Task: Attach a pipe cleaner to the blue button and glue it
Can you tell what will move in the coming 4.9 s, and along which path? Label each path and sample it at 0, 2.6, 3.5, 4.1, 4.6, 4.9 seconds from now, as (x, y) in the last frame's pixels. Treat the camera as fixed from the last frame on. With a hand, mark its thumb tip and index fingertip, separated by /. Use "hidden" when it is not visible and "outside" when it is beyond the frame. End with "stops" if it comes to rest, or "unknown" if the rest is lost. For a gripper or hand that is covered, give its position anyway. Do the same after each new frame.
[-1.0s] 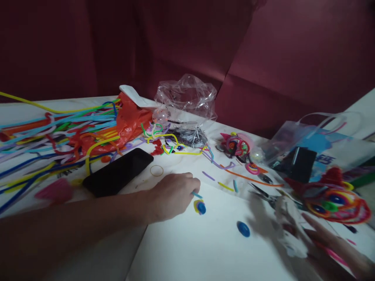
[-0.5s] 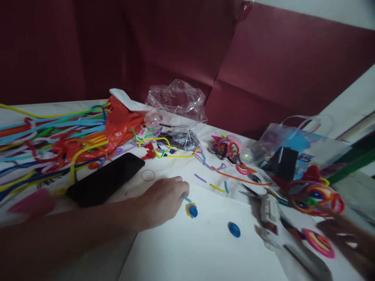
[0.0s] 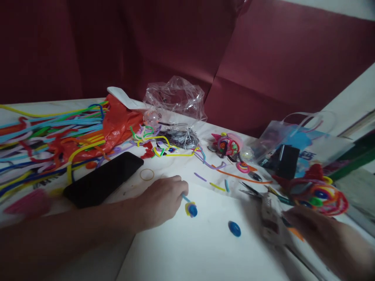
short light blue pipe cleaner: (186, 198) (191, 199) (190, 195) (184, 210) (185, 213) (186, 213)
left hand: (175, 195)/(183, 200) (185, 194)/(193, 199) (182, 190)/(193, 190) (179, 207)/(183, 208) (184, 206)/(185, 211) (184, 207)/(185, 212)

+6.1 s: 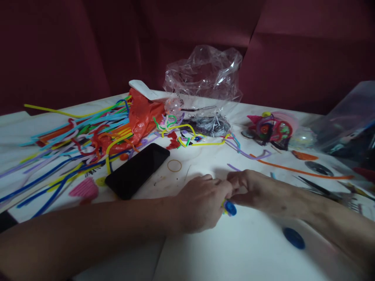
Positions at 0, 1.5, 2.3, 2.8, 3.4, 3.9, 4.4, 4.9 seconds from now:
left hand: (220, 204)/(226, 202) (222, 230)/(234, 224) (217, 246)/(237, 224) (223, 242)/(236, 227) (224, 234)/(234, 229) (226, 239)/(234, 230) (212, 205)/(217, 206) (206, 224)/(217, 214)
right hand: (226, 200)/(226, 206) (237, 213)/(223, 205) (237, 214)/(225, 205) (238, 213)/(227, 203) (232, 210)/(228, 201) stops

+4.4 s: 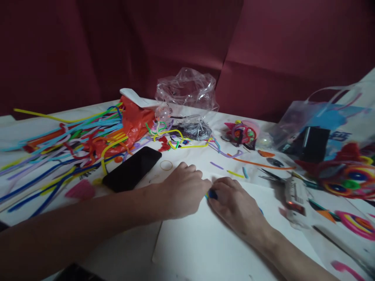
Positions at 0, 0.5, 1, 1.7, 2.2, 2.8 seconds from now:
left hand: (198, 192)/(203, 193) (195, 209)/(203, 201) (197, 210)/(204, 201) (198, 215)/(197, 207) (204, 222)/(200, 207) (201, 189)/(201, 193)
right hand: (214, 198)/(209, 192) (213, 197)/(209, 192) (213, 201)/(208, 192) (214, 204)/(209, 193) (215, 203)/(209, 192) (236, 203)/(224, 192)

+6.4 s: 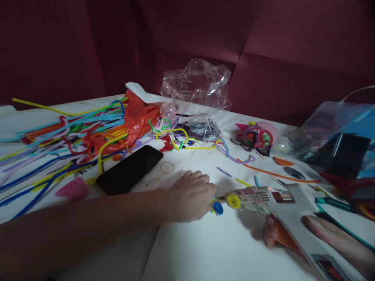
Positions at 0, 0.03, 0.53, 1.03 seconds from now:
white hot glue gun: (287, 212) (287, 212) (287, 214) (289, 222)
right hand: (294, 216)/(286, 240) (295, 217)/(286, 242) (293, 220)/(288, 238) (298, 225)/(278, 247)

